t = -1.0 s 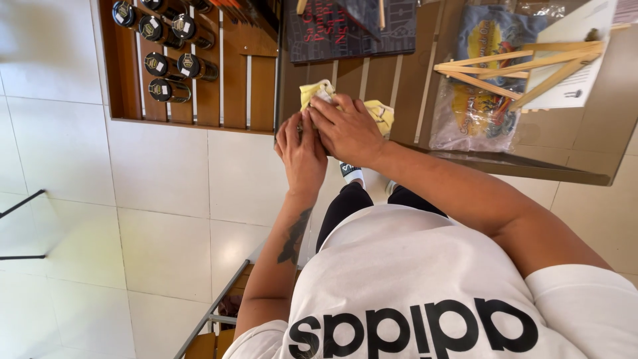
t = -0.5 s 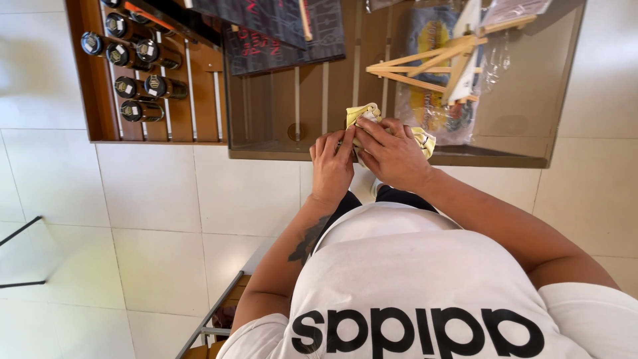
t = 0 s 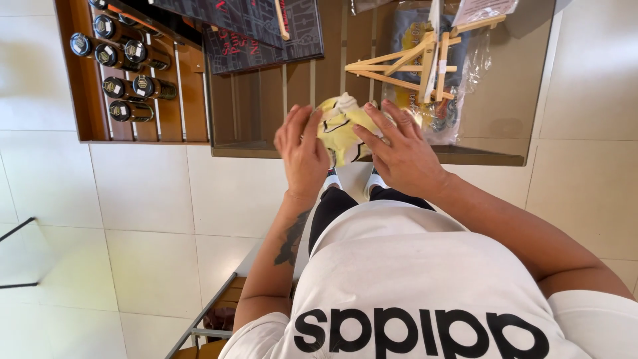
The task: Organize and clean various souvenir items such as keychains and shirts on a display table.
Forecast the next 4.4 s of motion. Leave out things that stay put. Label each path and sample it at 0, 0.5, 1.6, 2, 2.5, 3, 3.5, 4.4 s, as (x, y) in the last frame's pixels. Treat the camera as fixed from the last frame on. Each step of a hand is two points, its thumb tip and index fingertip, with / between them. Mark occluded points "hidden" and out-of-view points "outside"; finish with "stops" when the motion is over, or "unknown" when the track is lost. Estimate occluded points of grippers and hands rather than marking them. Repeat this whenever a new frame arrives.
yellow striped cleaning cloth: (344, 130) (297, 101) (460, 142) (494, 93) (469, 98) (462, 115) (481, 92) (481, 97)
mini wooden easel with house picture card: (421, 62) (421, 62) (430, 53) (411, 55) (390, 52) (391, 52) (392, 53) (385, 51)
left hand: (314, 132)/(325, 111) (299, 126)/(285, 98) (392, 84)/(397, 49) (381, 69)/(384, 41) (374, 50)/(373, 46) (334, 78)/(339, 45) (364, 90)/(362, 83) (372, 101)/(357, 73)
right hand: (376, 149)/(354, 127) (301, 129)/(287, 110) (476, 149)/(466, 142) (467, 110)/(496, 87) (451, 106)/(458, 95) (451, 127)/(446, 110) (480, 105)/(478, 87) (477, 103)/(470, 84)

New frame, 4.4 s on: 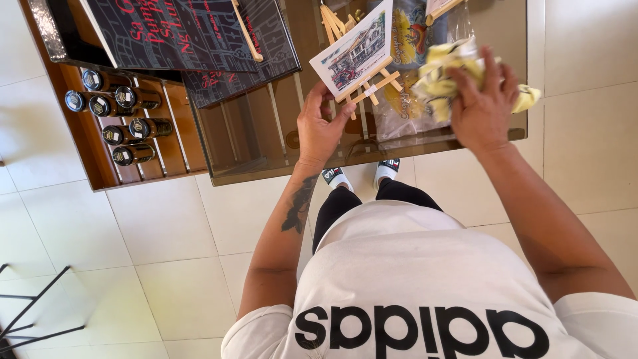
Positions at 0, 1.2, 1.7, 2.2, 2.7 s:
yellow striped cleaning cloth: (461, 82) (489, 81) (489, 81) (489, 81) (469, 46)
left hand: (352, 107)/(331, 83) (342, 108)/(339, 99) (340, 98)/(338, 89) (340, 97)/(332, 90) (421, 123)/(429, 101)
right hand: (461, 86)/(449, 69) (400, 85)/(412, 76) (383, 98)/(385, 90) (390, 103)/(398, 93) (455, 67)/(453, 43)

